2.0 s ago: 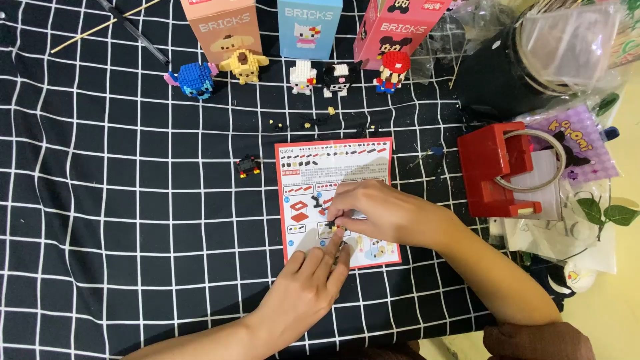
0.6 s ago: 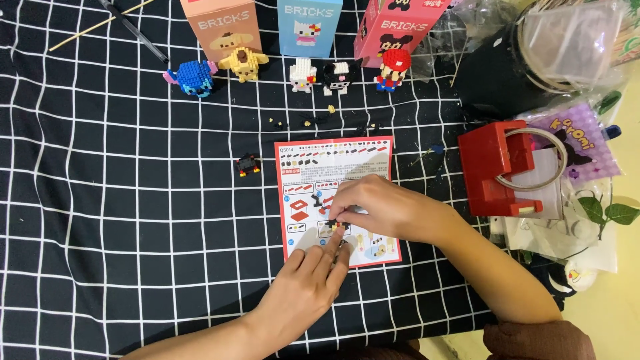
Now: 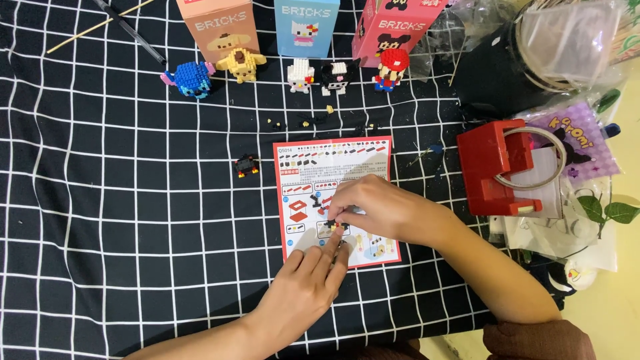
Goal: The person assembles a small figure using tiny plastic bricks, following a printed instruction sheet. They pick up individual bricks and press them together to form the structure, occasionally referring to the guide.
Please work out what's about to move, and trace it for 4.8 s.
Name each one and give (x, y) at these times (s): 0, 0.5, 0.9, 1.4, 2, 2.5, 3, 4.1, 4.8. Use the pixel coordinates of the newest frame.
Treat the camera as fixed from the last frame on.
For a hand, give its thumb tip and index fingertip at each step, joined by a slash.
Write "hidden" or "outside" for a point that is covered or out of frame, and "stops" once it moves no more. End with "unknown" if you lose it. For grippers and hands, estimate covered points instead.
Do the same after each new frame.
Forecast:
left hand: (338, 269)/(346, 245) (335, 267)/(347, 244) (334, 268)/(348, 243) (339, 270)/(348, 241) (340, 269)/(348, 240) (332, 226)/(342, 216) (330, 228)/(335, 209) (333, 237)/(338, 214) (341, 242)/(334, 210)
right hand: (336, 219)/(333, 225) (338, 220)/(331, 224) (339, 220)/(332, 224) (339, 217)/(335, 218) (339, 218)/(339, 222) (345, 217)/(340, 219) (346, 216)/(344, 217) (349, 216)/(340, 217) (347, 225)/(339, 218)

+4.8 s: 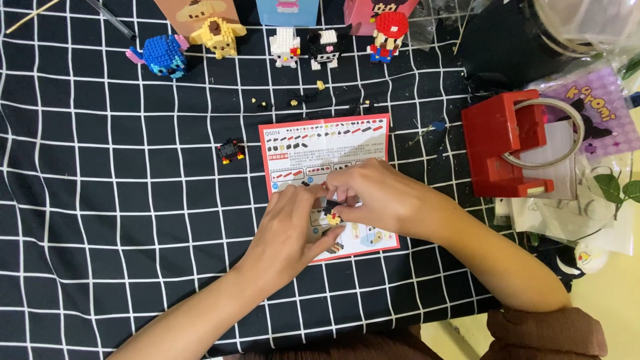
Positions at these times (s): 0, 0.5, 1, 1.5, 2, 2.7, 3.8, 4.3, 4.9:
black, yellow and red brick assembly: (333, 214) (329, 210) (328, 207) (326, 206) (326, 206) (324, 207) (295, 179) (289, 170) (301, 183)
small black brick: hidden (345, 193) hidden hidden hidden hidden hidden hidden (350, 217)
left hand: (335, 230)/(326, 196) (330, 226)/(323, 195) (320, 222)/(317, 189) (317, 217)/(317, 190) (315, 213)/(318, 188) (314, 214)/(317, 195) (290, 193)/(282, 159) (279, 172)/(287, 177) (289, 180)/(303, 179)
right hand: (341, 211)/(333, 203) (354, 201)/(352, 199) (342, 202)/(330, 200) (344, 207)/(335, 201) (338, 208)/(337, 209) (345, 206)/(341, 204) (337, 214)/(336, 212) (323, 206)/(331, 213) (319, 203)/(312, 199)

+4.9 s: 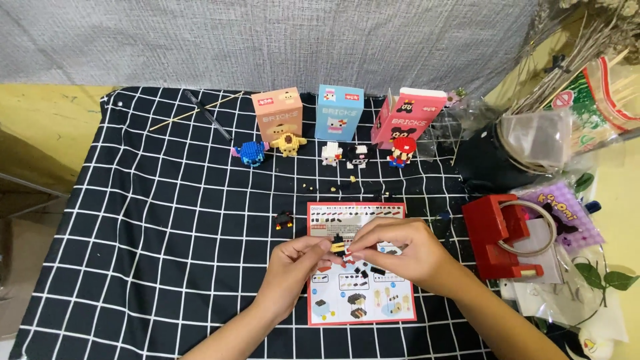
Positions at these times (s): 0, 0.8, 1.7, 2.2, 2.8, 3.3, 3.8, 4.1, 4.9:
left hand: (327, 243)/(337, 245) (333, 252)/(336, 241) (336, 259)/(335, 243) (334, 259)/(332, 245) (337, 261)/(335, 244) (337, 262)/(336, 244) (334, 258)/(335, 246) (331, 255)/(334, 245) (333, 253)/(331, 243)
right hand: (354, 258)/(349, 254) (343, 248)/(336, 254) (345, 248)/(338, 251) (345, 251)/(338, 251) (349, 251)/(349, 245) (347, 252)/(346, 243) (348, 252)/(340, 241) (346, 249)/(339, 239) (344, 254)/(337, 238)

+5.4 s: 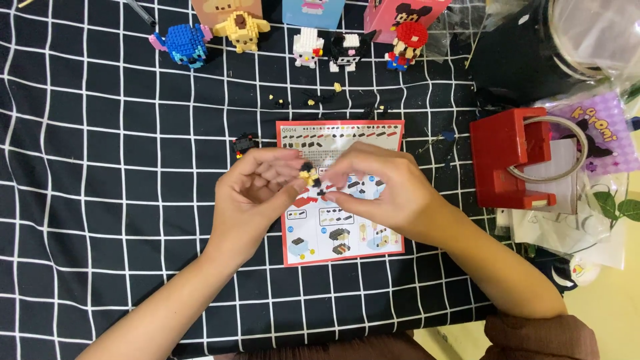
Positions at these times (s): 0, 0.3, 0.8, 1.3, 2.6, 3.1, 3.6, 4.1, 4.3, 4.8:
black, yellow and red brick assembly: (309, 176) (307, 174) (320, 203) (336, 252) (328, 252) (328, 255) (327, 266) stops
left hand: (303, 183)/(296, 153) (298, 179)/(289, 147) (308, 221)/(305, 227) (303, 261)/(331, 279) (300, 259)/(317, 264) (282, 252)/(308, 276) (305, 304)/(319, 283) (305, 303)/(317, 289) stops
right hand: (330, 195)/(325, 182) (321, 203)/(321, 200) (318, 214)/(321, 211) (354, 260)/(349, 257) (346, 259)/(338, 259) (344, 263)/(335, 260) (343, 267)/(333, 269) (346, 268)/(337, 267) (341, 268)/(324, 269) (347, 265)/(334, 268)

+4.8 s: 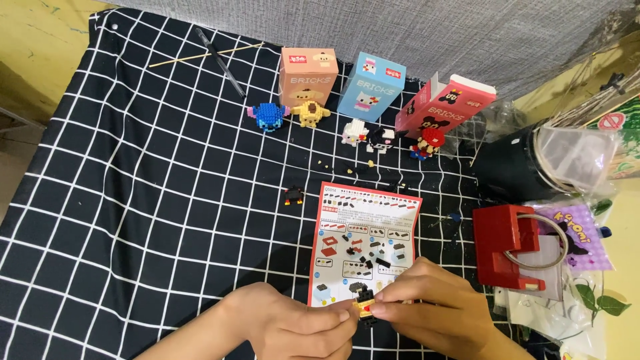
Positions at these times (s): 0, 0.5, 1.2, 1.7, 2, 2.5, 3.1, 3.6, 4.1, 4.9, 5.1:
black, yellow and red brick assembly: (366, 308) (364, 305) (367, 307) (372, 308) (372, 310) (372, 316) (368, 322) (367, 320) (367, 332) stops
left hand: (345, 335)/(352, 328) (344, 335)/(348, 327) (343, 349)/(349, 333) (354, 349)/(365, 309) (357, 352)/(365, 315) (357, 358)/(364, 322) (348, 324)/(355, 325) (345, 341)/(357, 328) (387, 287)/(396, 277) (350, 343)/(360, 336) (348, 349)/(360, 336)
right hand: (384, 308)/(376, 308) (379, 303)/(372, 305) outside/(372, 312) (395, 344)/(367, 311) outside/(370, 312) (400, 342)/(380, 319) (401, 356)/(377, 325) (396, 351)/(381, 327) (395, 356)/(380, 336) (390, 343)/(379, 332) (394, 341)/(379, 332)

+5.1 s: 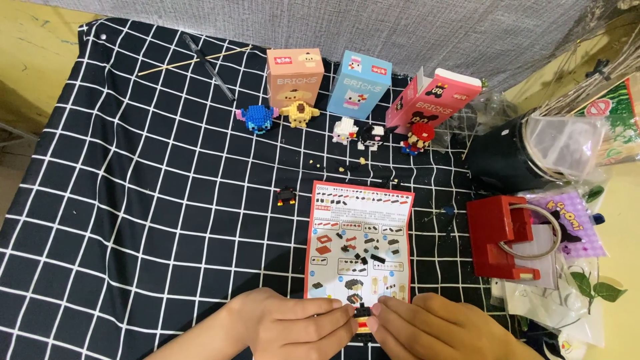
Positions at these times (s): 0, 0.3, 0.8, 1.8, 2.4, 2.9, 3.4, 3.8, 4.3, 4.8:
black, yellow and red brick assembly: (362, 322) (361, 319) (360, 317) (353, 274) (351, 260) (356, 274) (361, 272) (362, 270) (345, 255) (323, 228)
left hand: (340, 343)/(352, 329) (337, 342)/(352, 328) outside/(352, 327) (352, 278)/(337, 246) (348, 270)/(343, 244) (352, 280)/(350, 255) (356, 281)/(354, 264) (353, 275)/(354, 260) (340, 259)/(335, 244) (316, 231)/(303, 230)
right hand: (388, 333)/(373, 325) (388, 335)/(372, 324) (383, 337)/(369, 324) (362, 289)/(358, 260) (363, 276)/(353, 246) (370, 295)/(354, 257) (374, 293)/(363, 255) (374, 290)/(366, 255) (370, 264)/(366, 246) (383, 264)/(382, 256)

